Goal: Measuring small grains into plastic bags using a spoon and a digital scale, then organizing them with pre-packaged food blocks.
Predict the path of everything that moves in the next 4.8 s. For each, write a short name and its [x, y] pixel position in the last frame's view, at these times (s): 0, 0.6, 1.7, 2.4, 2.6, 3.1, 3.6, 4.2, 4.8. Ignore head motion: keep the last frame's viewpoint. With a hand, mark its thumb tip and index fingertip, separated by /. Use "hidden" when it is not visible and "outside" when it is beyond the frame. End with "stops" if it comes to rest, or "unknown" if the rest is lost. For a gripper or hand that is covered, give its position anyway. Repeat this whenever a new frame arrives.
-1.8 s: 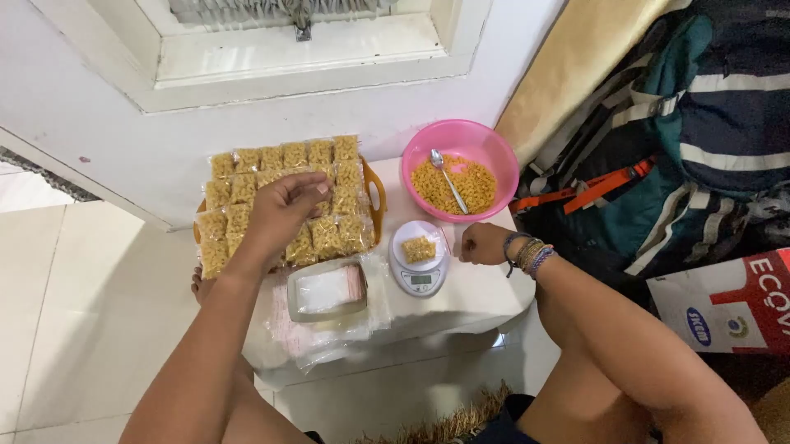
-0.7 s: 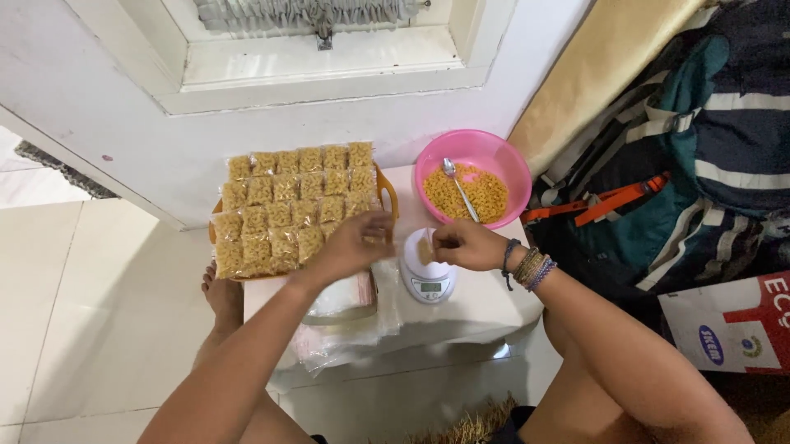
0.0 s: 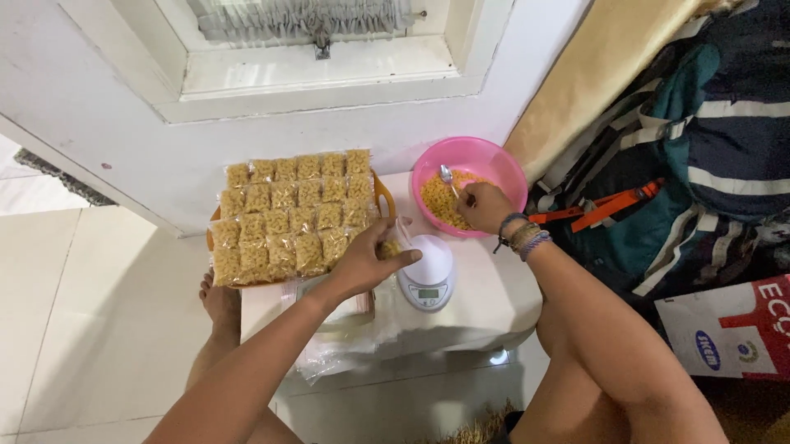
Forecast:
small clear zip bag filled with yellow grains: [393, 244] [387, 238] [385, 230] [392, 234] [396, 239] [399, 243] [397, 244] [402, 241] [406, 239]
metal spoon: [456, 190] [453, 192] [472, 215] hidden hidden hidden hidden [470, 204] [470, 204]
left hand: [415, 253]/[402, 222] [400, 250]/[395, 231] [395, 250]/[391, 232] [400, 239]/[398, 233] [406, 246]/[401, 240] [405, 240]/[408, 233] [406, 238]/[407, 230] [408, 239]/[408, 230] [411, 249]/[411, 238]
right hand: [460, 205]/[464, 208] [464, 218]/[469, 212] [490, 226]/[498, 217] [430, 228]/[428, 215] [416, 235]/[416, 220] [414, 229]/[412, 221] [414, 230]/[414, 222] [414, 228]/[410, 220] [400, 242]/[400, 237]

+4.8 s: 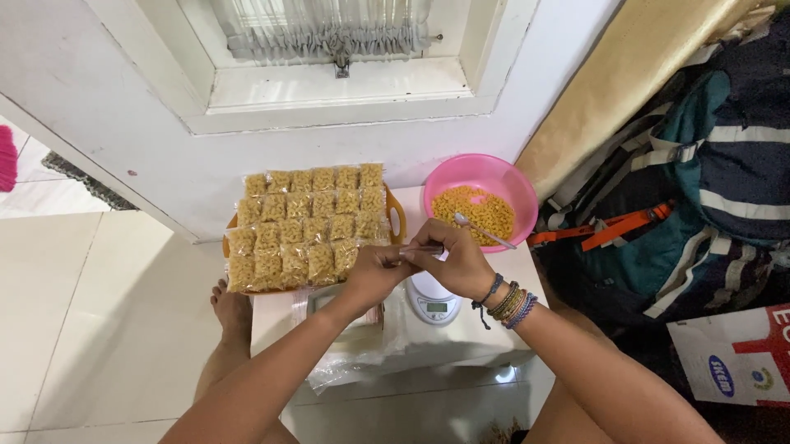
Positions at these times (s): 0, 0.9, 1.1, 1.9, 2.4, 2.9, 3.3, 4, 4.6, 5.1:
small clear zip bag filled with yellow grains: [415, 254] [393, 251] [395, 250] [383, 220] [365, 173] [371, 169] [376, 167] [368, 175] stops
left hand: [419, 264]/[420, 253] [395, 237]/[391, 212] [394, 234]/[394, 213] [392, 228]/[383, 224] [359, 175]/[347, 167] [366, 172]/[353, 167] [371, 176]/[369, 172] [365, 261]/[362, 258] [379, 320]/[372, 314] [358, 296]/[353, 300]
right hand: [410, 256]/[409, 251] [408, 249]/[398, 232] [408, 255]/[401, 233] [441, 226]/[439, 194] [469, 213]/[473, 175] [471, 216]/[472, 176] [469, 220]/[470, 178] [472, 216]/[474, 179] [483, 219]/[481, 183] [482, 220]/[478, 189]

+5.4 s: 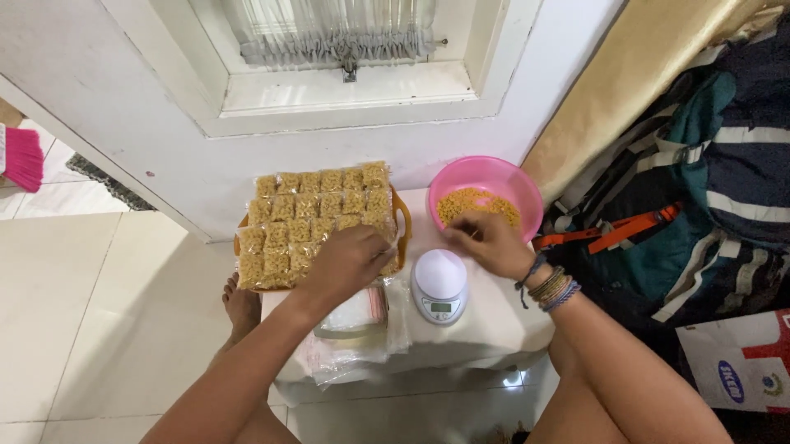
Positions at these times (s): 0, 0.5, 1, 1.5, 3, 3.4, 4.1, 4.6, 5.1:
small clear zip bag: [390, 248] [404, 231] [418, 244] [420, 247] [405, 245] [406, 245] [403, 241] stops
left hand: [391, 255]/[384, 251] [421, 261]/[419, 239] [421, 249]/[424, 242] [423, 244]/[421, 244] [407, 245]/[418, 227] [420, 265]/[414, 224] [417, 256]/[410, 224] [415, 256]/[404, 224] [411, 258]/[401, 227]
right hand: [450, 234]/[447, 232] [428, 244]/[429, 244] [426, 247]/[428, 245] [416, 259]/[427, 239] [423, 254]/[421, 249] [426, 254]/[417, 249] [445, 238]/[436, 215] [488, 238]/[491, 236] [489, 228]/[485, 225]

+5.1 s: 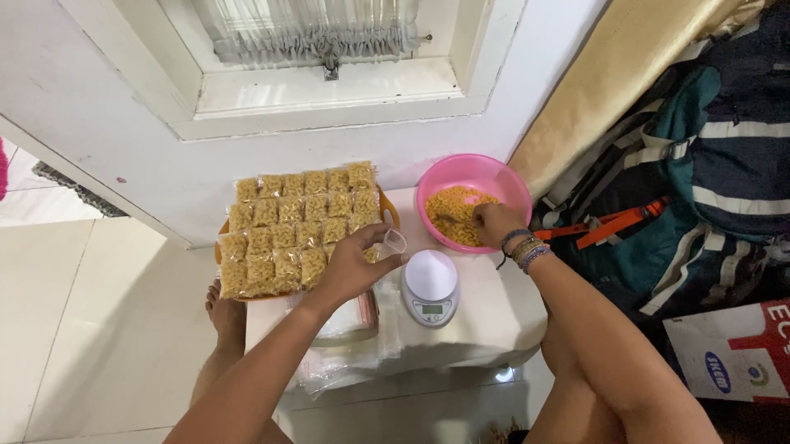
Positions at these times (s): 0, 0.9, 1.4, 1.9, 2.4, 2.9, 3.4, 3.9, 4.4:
metal spoon: [462, 222] [455, 220] [423, 244] [488, 213] [472, 229] [473, 217] [438, 233] [425, 241] [459, 205]
left hand: [405, 260]/[393, 228] [407, 262]/[394, 232] [414, 265]/[404, 240] [408, 261]/[395, 233] [409, 264]/[394, 234] [407, 263]/[394, 235] [419, 266]/[403, 238] [421, 264]/[407, 238] [415, 261]/[401, 237]
right hand: [481, 225]/[477, 222] [481, 220]/[489, 224] [449, 236]/[451, 240] [511, 217]/[510, 210] [492, 226]/[494, 225] [502, 210]/[504, 217] [462, 228]/[470, 228] [445, 235]/[453, 236] [486, 206]/[488, 207]

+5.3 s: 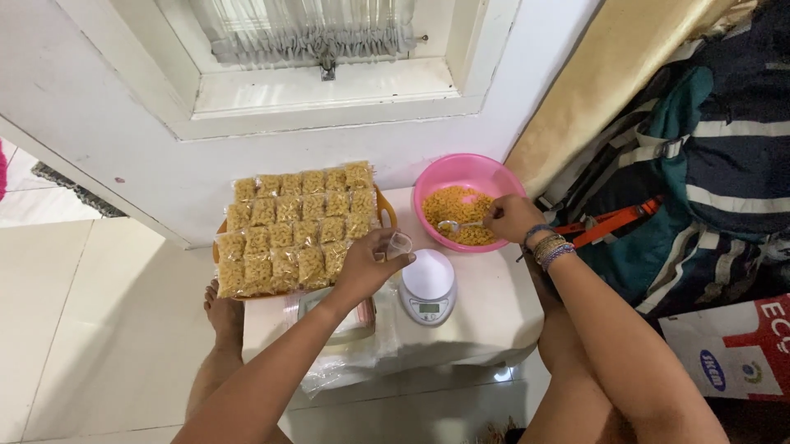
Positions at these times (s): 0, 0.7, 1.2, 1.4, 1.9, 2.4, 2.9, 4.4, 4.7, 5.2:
metal spoon: [467, 224] [434, 228] [474, 200] [482, 217] [469, 226] [461, 215] [438, 221] [479, 231] [473, 221] [441, 227]
right hand: [490, 220]/[494, 223] [457, 230]/[461, 226] [504, 208]/[499, 203] [503, 221]/[506, 218] [491, 225]/[495, 225] [488, 210]/[492, 217] [467, 224]/[466, 216] [500, 222]/[505, 229] [500, 216]/[505, 221] [464, 228]/[468, 223]

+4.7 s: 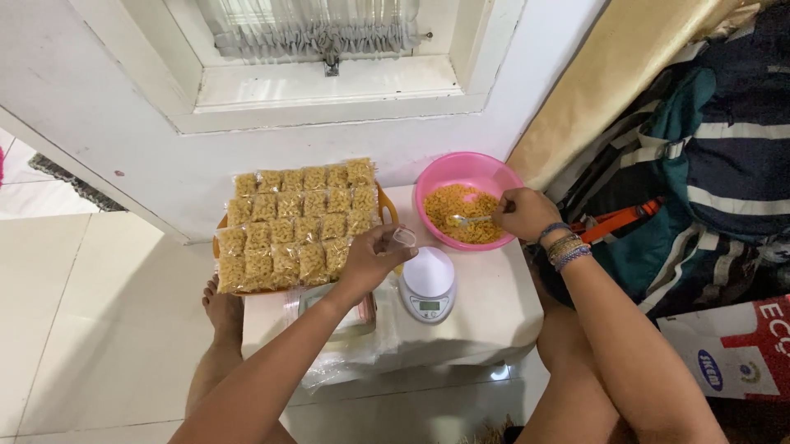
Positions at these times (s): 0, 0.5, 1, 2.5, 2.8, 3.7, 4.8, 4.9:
metal spoon: [474, 218] [443, 224] [474, 201] [443, 223] [454, 206] [474, 223] [446, 214] [464, 205]
right hand: [501, 213]/[506, 219] [465, 225]/[470, 220] [502, 205]/[500, 202] [465, 226]/[470, 219] [485, 211]/[484, 204] [502, 217]/[508, 225] [477, 215]/[479, 212] [492, 207]/[493, 204]

